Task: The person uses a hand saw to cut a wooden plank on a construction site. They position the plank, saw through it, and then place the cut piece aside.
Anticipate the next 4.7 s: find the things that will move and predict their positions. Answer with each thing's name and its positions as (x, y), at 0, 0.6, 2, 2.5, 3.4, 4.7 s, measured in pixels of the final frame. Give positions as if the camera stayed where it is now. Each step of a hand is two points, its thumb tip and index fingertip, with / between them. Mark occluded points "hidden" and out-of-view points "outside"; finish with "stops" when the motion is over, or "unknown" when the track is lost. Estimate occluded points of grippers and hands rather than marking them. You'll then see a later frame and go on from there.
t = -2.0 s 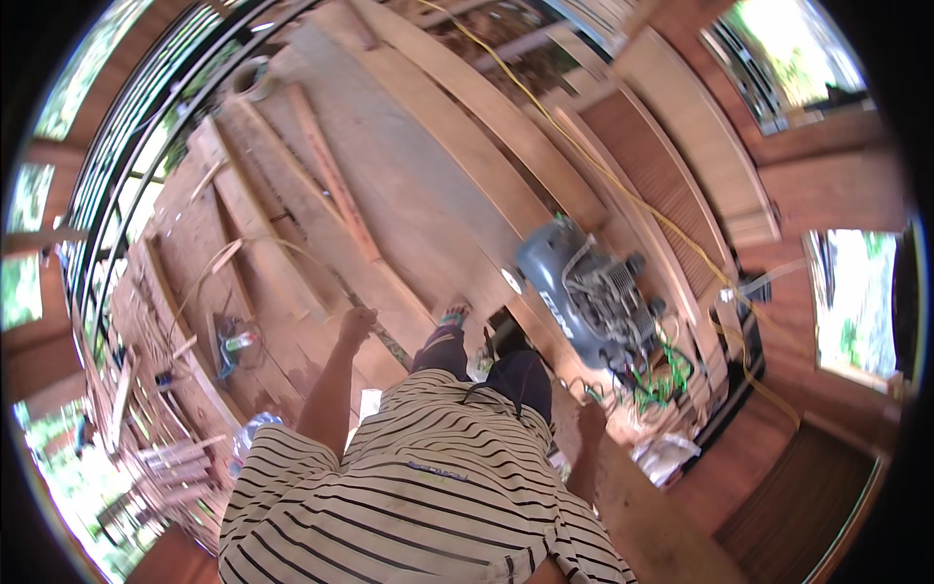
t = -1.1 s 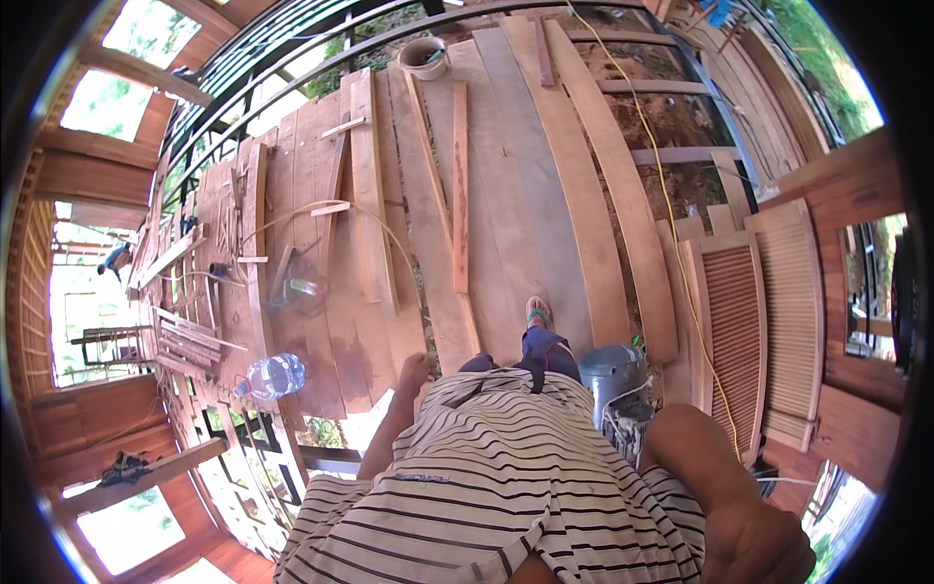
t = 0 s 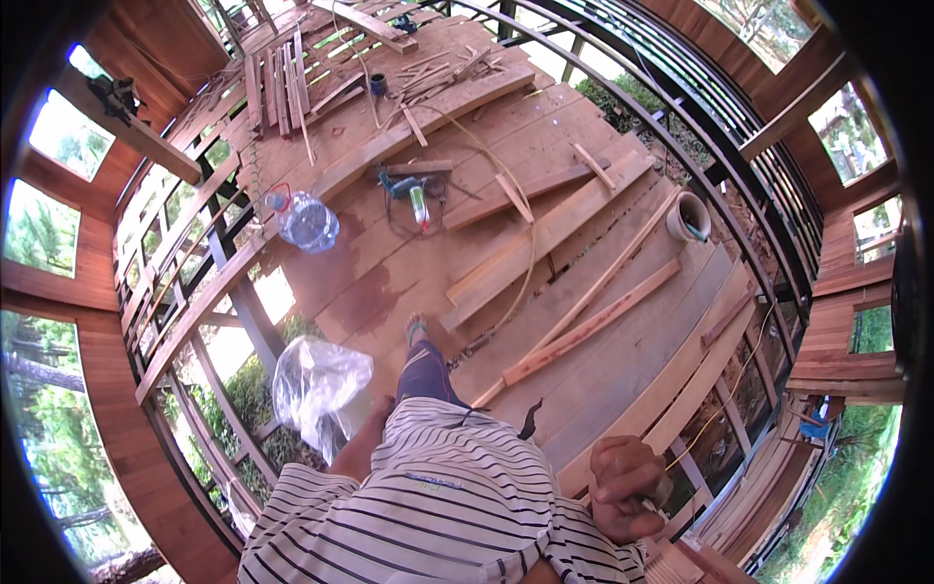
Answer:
cigarette: (652, 508) (286, 147) (273, 0) outside outside hidden
left hand: (401, 391)/(397, 391) (289, 274)/(301, 273) (283, 122)/(283, 132) (255, 83)/(262, 85) (271, 56)/(273, 60) (272, 28)/(274, 30)
right hand: (657, 526)/(602, 488) (262, 162)/(280, 153) (270, 3)/(274, 0) outside outside outside

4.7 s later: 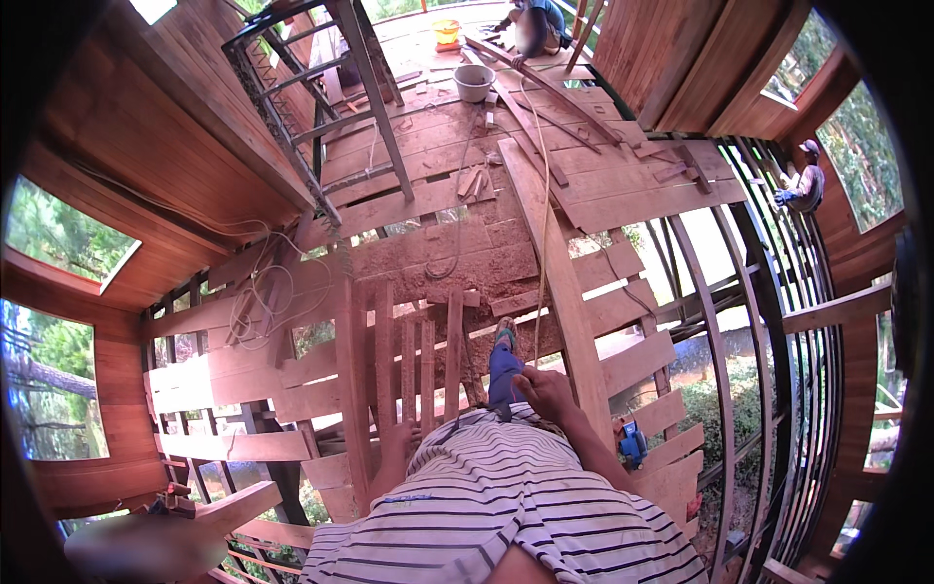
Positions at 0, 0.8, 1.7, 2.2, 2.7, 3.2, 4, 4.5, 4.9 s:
left hand: (411, 418)/(416, 422) (419, 290)/(415, 295) (564, 191)/(561, 199) (581, 357)/(573, 356) (588, 428)/(588, 421) (517, 562)/(517, 555) (351, 580)/(351, 571) (307, 564)/(306, 557) (249, 558)/(249, 553)
right hand: (514, 378)/(523, 382) (544, 217)/(553, 223) (555, 245)/(550, 262) (513, 432)/(496, 434) (483, 465)/(472, 456) (391, 502)/(393, 498) (285, 496)/(287, 491) (229, 471)/(232, 468) (183, 508)/(182, 502)

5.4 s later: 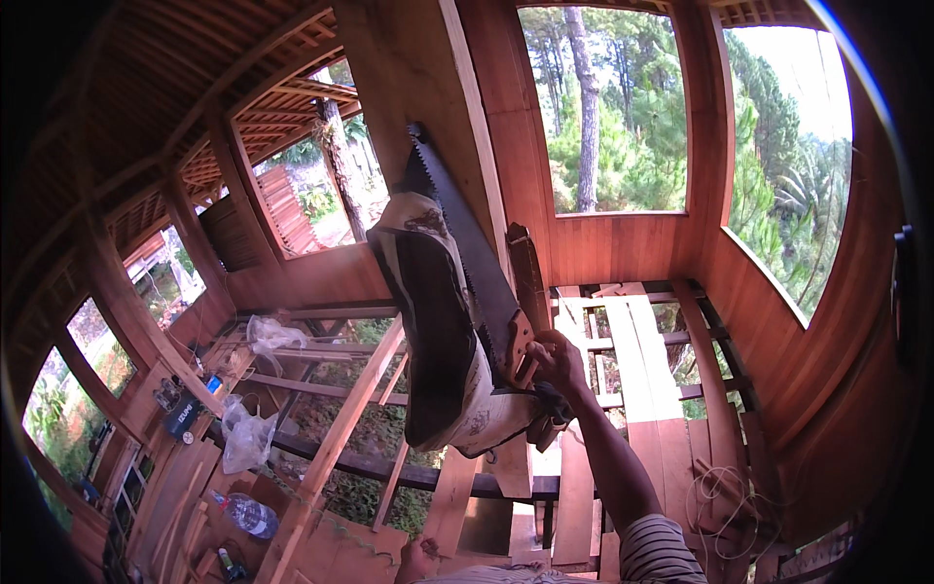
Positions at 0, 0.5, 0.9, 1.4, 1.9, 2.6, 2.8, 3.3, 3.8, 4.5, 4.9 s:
hand saw with wooden handle: (479, 270) (483, 278) (503, 271) (592, 259) (679, 535) (744, 553) (774, 561) hidden hidden hidden hidden
left hand: (418, 534)/(428, 537) (419, 549)/(428, 553) (433, 533)/(441, 537) (432, 533)/(443, 538) (451, 551)/(446, 557) (619, 500)/(623, 510) (668, 520)/(666, 529) (724, 528)/(716, 538) (758, 527)/(753, 537) unknown
right hand: (527, 349)/(543, 334) (521, 355)/(532, 345) (546, 344)/(560, 338) (592, 347)/(601, 340) (644, 571)/(635, 574) (708, 577)/(695, 575) (739, 583)/(726, 582) outside outside unknown

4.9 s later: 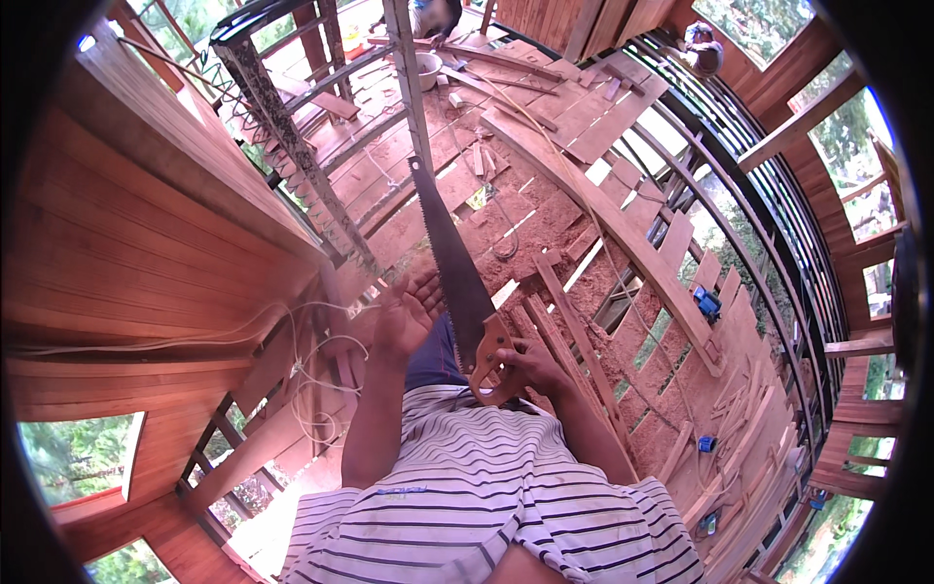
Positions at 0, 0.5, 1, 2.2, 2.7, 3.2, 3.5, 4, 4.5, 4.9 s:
hand saw with wooden handle: (463, 289) (520, 210) (509, 84) (466, 42) (439, 32) outside (365, 1) outside (287, 1) outside
left hand: (402, 274)/(434, 271) (366, 176)/(387, 173) (459, 86)/(476, 100) (475, 54)/(476, 57) (448, 36)/(449, 39) (383, 0)/(384, 6) (378, 4)/(378, 10) outside/(341, 2) outside/(293, 2) outside/(290, 1)
right hand: (499, 353)/(491, 353) (518, 237)/(515, 244) (493, 130)/(504, 131) (568, 84)/(559, 87) (535, 37)/(528, 37) outside outside outside outside outside

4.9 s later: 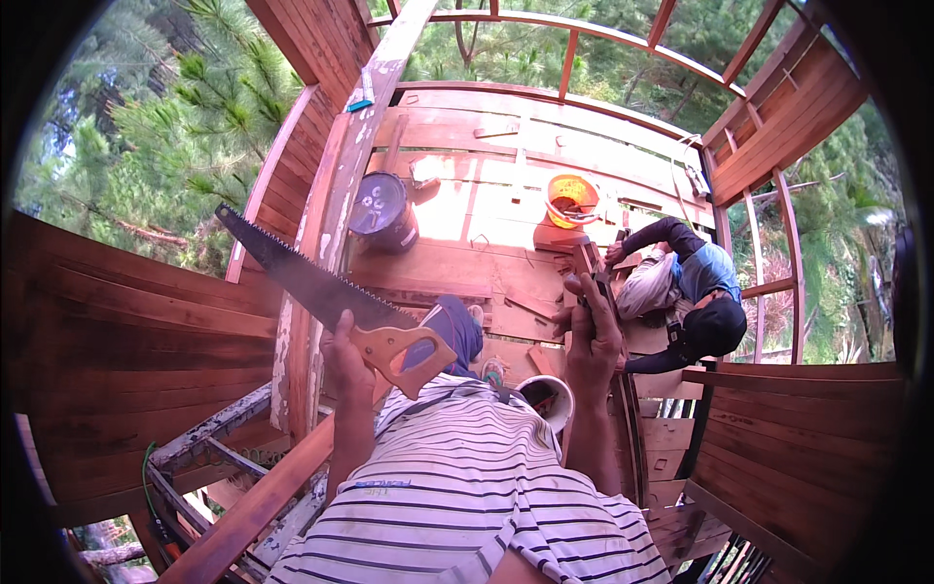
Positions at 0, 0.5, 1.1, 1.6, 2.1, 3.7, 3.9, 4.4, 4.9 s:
hand saw with wooden handle: (336, 302) (335, 201) (315, 125) (324, 114) (312, 89) (359, 90) (360, 90) (338, 94) (331, 99)
long reddish-brown wooden plank: (309, 263) (309, 263) (309, 263) (309, 263) (309, 263) (334, 239) (333, 241) (337, 235) (339, 232)
cigarette: (582, 298) (647, 39) hidden hidden hidden hidden hidden hidden hidden
left hand: (345, 313)/(345, 306) (345, 205)/(346, 206) (323, 124)/(324, 126) (330, 109)/(331, 111) (326, 81)/(331, 84) (327, 137)/(330, 148) stops
right hand: (578, 309)/(585, 276) (617, 76)/(631, 44) outside outside (361, 66)/(353, 63) (392, 65)/(380, 65) (392, 64)/(380, 65) (365, 69)/(354, 71) (353, 75)/(345, 77)

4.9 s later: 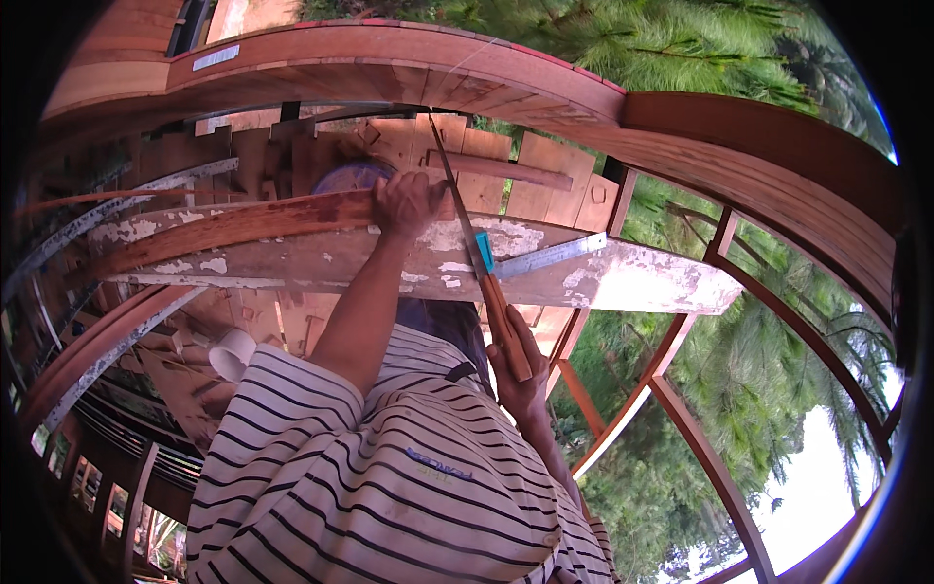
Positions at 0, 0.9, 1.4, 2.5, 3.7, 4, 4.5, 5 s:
hand saw with wooden handle: (476, 255) (471, 245) (473, 237) (470, 248) (488, 301) (464, 237) (463, 227) (471, 249)
right hand: (490, 347)/(513, 309) (479, 326)/(501, 286) (484, 317)/(505, 276) (479, 333)/(501, 293) (509, 421)/(533, 380) (473, 320)/(488, 280) (475, 311)/(489, 270) (487, 336)/(501, 297)

